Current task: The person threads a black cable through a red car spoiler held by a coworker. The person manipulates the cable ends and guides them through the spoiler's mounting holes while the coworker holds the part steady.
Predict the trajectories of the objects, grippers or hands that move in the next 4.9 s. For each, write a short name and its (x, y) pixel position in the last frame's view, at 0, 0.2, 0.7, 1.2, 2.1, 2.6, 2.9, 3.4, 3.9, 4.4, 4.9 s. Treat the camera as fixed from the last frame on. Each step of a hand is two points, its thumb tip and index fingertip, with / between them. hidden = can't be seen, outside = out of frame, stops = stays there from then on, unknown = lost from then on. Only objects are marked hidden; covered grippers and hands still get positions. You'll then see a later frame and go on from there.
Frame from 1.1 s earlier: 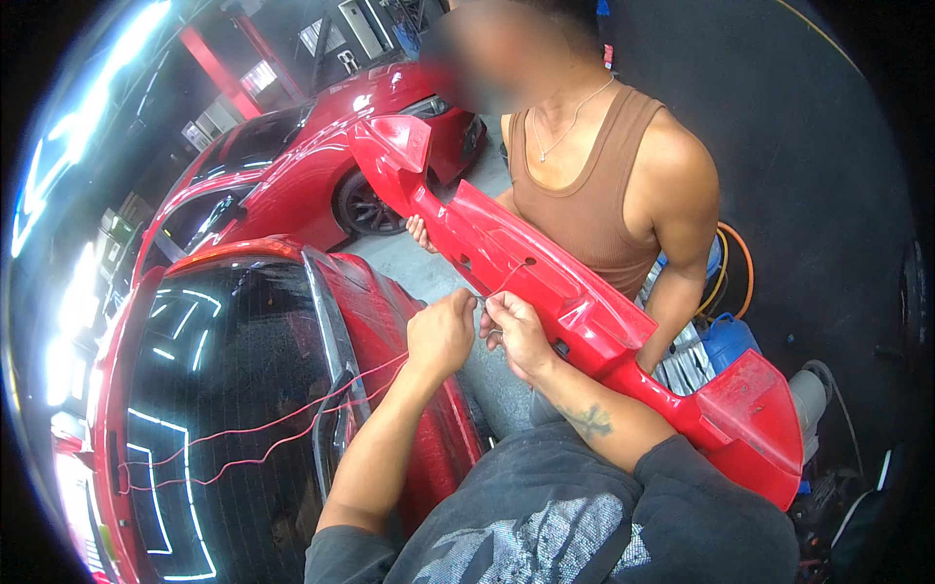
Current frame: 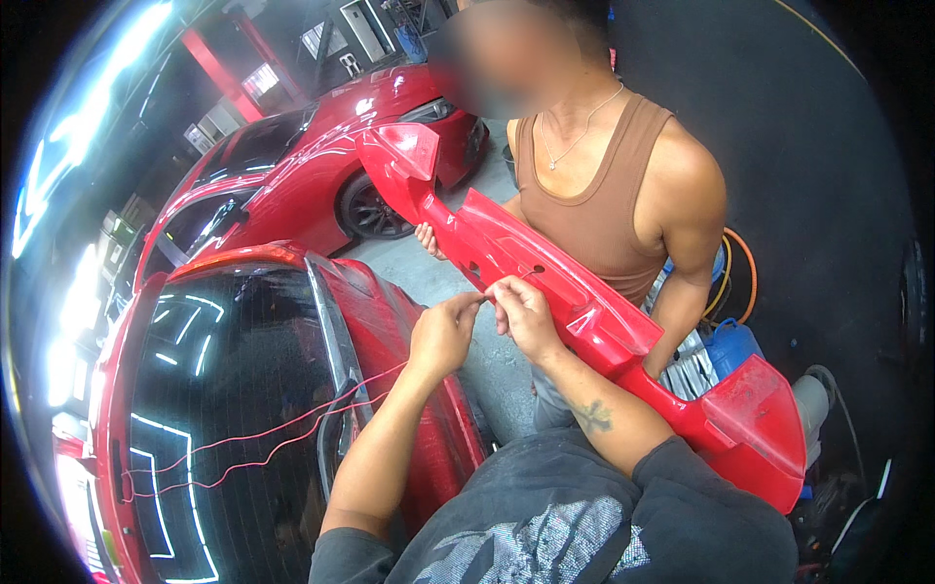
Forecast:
thin red wires with black taped end: (368, 380) (367, 376) (371, 374) (366, 375) (364, 386) (357, 387) (354, 398) (331, 418) (284, 451) (241, 443) (273, 447)
left hand: (476, 306)/(480, 298) (472, 300)/(476, 290) (476, 302)/(473, 305) (469, 299)/(468, 306) (479, 297)/(483, 320) (467, 328)/(463, 330) (467, 333)/(458, 335) (442, 379)/(429, 380) (400, 390)/(374, 394) (223, 465)/(210, 465) (220, 491)/(214, 485)
right hand: (496, 284)/(487, 295) (502, 293)/(495, 309) (490, 306)/(483, 311) (491, 299)/(488, 301) (492, 302)/(492, 300) (495, 300)/(486, 303) (491, 306)/(482, 311) (508, 351)/(493, 358) (525, 386)/(520, 385) (478, 387)/(471, 379) (622, 304)/(640, 277)

